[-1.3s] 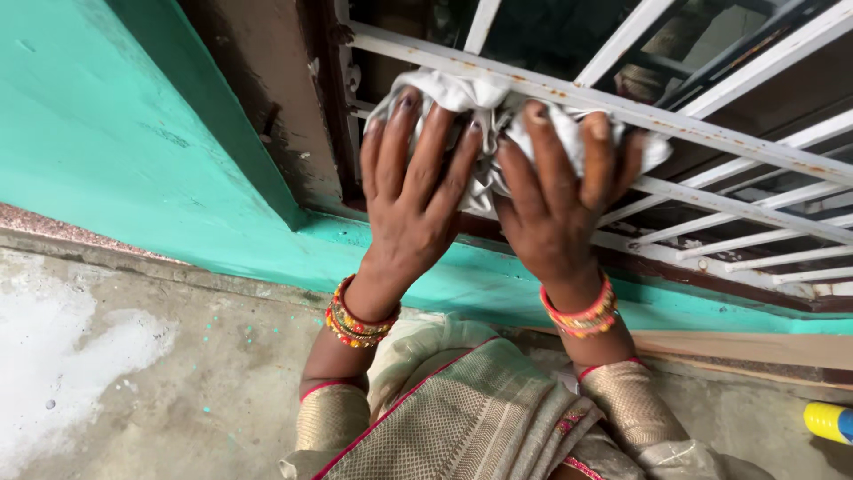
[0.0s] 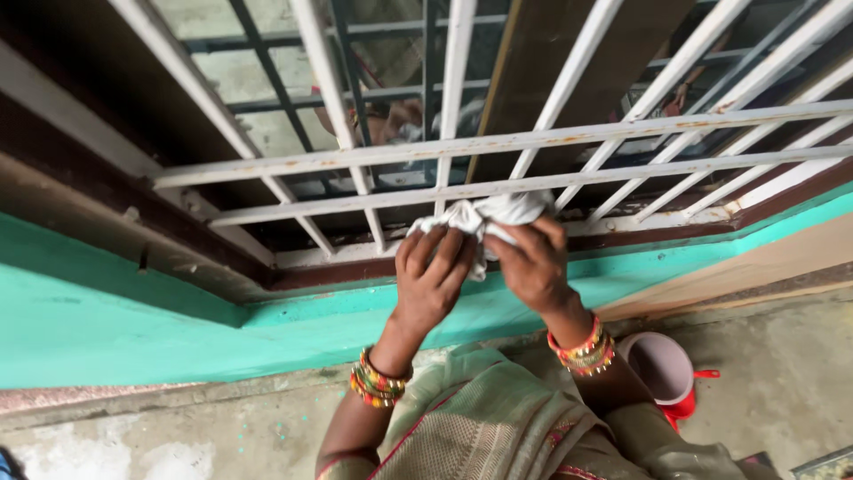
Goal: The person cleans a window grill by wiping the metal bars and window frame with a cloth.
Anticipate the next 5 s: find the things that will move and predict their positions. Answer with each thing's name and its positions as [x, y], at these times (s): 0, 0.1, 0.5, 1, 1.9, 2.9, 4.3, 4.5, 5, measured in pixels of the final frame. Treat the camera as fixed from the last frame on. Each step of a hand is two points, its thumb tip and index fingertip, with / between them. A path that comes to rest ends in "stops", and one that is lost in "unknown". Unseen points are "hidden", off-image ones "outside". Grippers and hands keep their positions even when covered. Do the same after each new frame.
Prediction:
white cleaning cloth: [480, 221] [478, 237] [568, 177] [554, 236] [664, 203] [714, 117] [562, 155] [492, 177] [415, 176]
left hand: [464, 263]/[475, 241] [463, 276]/[473, 253] [527, 236]/[553, 209] [531, 275]/[554, 251] [610, 245]/[648, 226] [639, 176]/[677, 143] [519, 219]/[535, 188] [467, 232]/[472, 222] [396, 231]/[382, 219]
right hand: [499, 243]/[489, 237] [500, 259]/[487, 251] [590, 209]/[576, 195] [579, 266]/[568, 250] [673, 242]/[673, 220] [696, 144]/[731, 106] [556, 201]/[566, 152] [508, 217]/[497, 194] [430, 212]/[409, 182]

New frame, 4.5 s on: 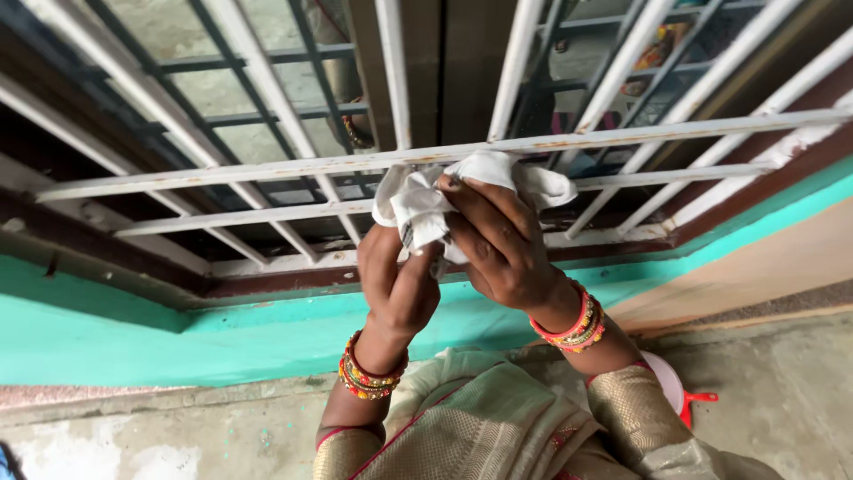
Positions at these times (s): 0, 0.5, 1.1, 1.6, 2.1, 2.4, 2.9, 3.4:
white cleaning cloth: [453, 193] [377, 190] [203, 207] [68, 208] [309, 201] [394, 158] [525, 182] [543, 211]
left hand: [430, 246]/[432, 236] [361, 243]/[344, 230] [217, 270]/[180, 242] [129, 263]/[32, 276] [299, 268]/[277, 237] [368, 228]/[370, 189] [483, 234]/[497, 218] [518, 248]/[539, 230]
right hand: [469, 232]/[457, 210] [393, 225]/[371, 195] [205, 261]/[160, 231] [95, 281]/[24, 260] [316, 266]/[301, 248] [400, 205]/[391, 196] [521, 223]/[534, 198] [556, 241]/[554, 227]

